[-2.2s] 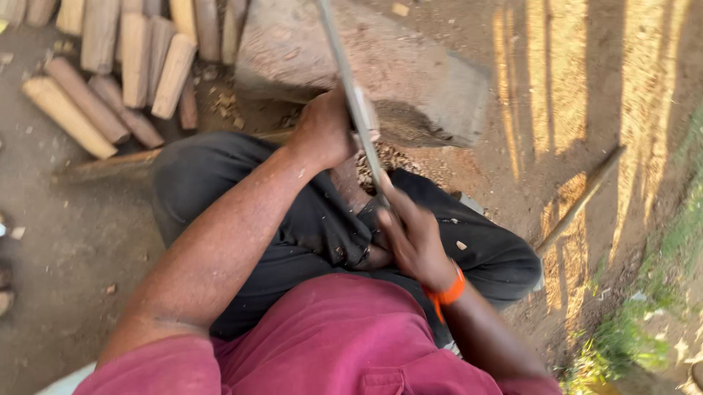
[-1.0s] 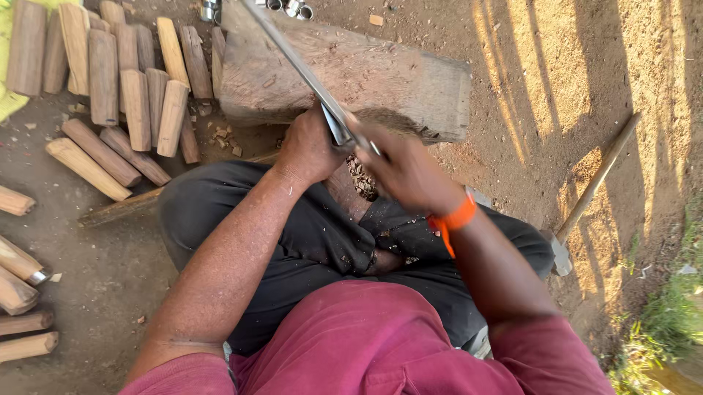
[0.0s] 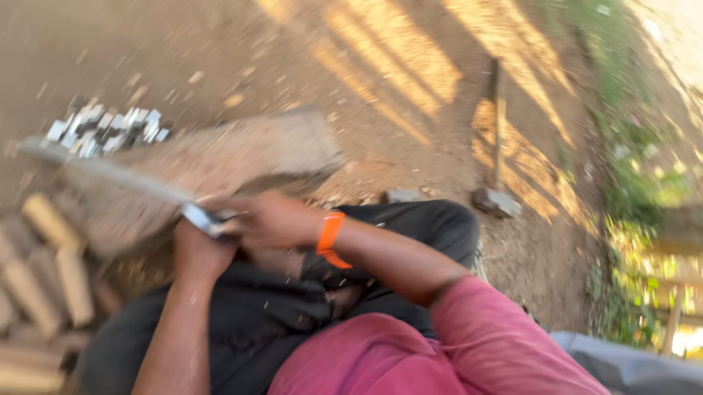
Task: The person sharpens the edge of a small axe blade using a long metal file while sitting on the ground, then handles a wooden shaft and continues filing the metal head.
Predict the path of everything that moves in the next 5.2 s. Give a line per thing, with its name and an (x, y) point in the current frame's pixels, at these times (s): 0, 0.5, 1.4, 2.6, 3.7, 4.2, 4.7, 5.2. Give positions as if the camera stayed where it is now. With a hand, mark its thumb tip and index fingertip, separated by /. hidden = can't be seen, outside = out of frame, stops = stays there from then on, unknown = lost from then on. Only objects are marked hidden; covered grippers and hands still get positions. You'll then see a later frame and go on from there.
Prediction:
long metal file: (126, 179) (146, 189) (139, 188) (186, 201) (198, 206) (198, 205) (195, 200) (205, 195)
small axe head: (202, 219) (195, 226) (189, 225) (211, 217) (210, 208) (210, 205) (215, 203) (222, 199)
left hand: (238, 221)/(227, 209) (240, 224)/(222, 214) (233, 222)/(217, 209) (243, 217)/(232, 202) (252, 215)/(236, 202) (246, 214)/(235, 204) (250, 213)/(242, 200) (254, 209)/(247, 194)
right hand: (227, 234)/(200, 204) (217, 234)/(189, 208) (224, 234)/(196, 206) (283, 259)/(260, 233) (289, 264)/(266, 238) (292, 260)/(269, 234) (279, 261)/(259, 234) (284, 257)/(266, 230)

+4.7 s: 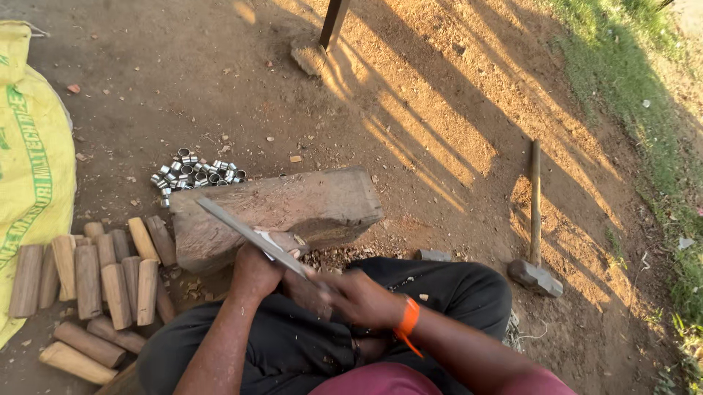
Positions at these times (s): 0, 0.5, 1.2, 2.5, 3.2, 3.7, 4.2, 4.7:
long metal file: (255, 238) (263, 235) (241, 217) (262, 231) (268, 240) (272, 248) (256, 240) (258, 247)
small axe head: (269, 244) (275, 241) (265, 246) (290, 245) (279, 241) (283, 243) (285, 248) (270, 248)
right hand: (318, 296)/(303, 271) (323, 293)/(309, 267) (303, 278)/(283, 245) (324, 288)/(299, 249) (344, 321)/(326, 278) (349, 325)/(326, 280) (336, 308)/(304, 266) (345, 308)/(310, 270)

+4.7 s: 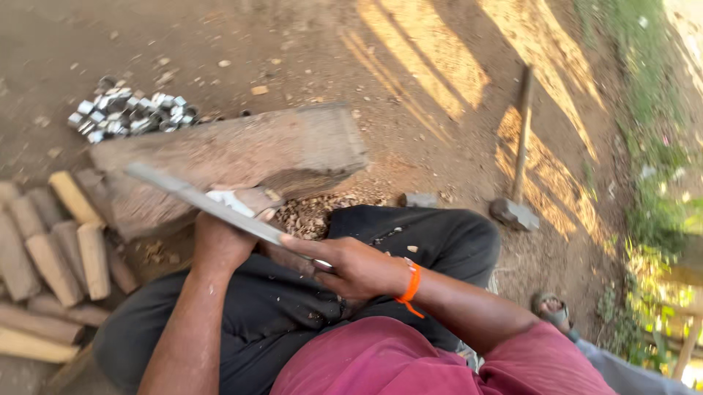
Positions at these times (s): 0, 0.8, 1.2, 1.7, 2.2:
long metal file: (214, 208) (165, 187) (156, 165) (186, 152) (189, 164)
small axe head: (230, 204) (216, 206) (235, 213) (248, 192) (253, 199)
left hand: (267, 215)/(258, 206) (259, 215)/(246, 207) (264, 213)/(254, 197) (276, 202)/(258, 190) (274, 207)/(264, 196)
right hand: (318, 275)/(278, 236) (269, 244)/(221, 203) (269, 232)/(232, 196) (277, 221)/(240, 182) (281, 224)/(239, 179)

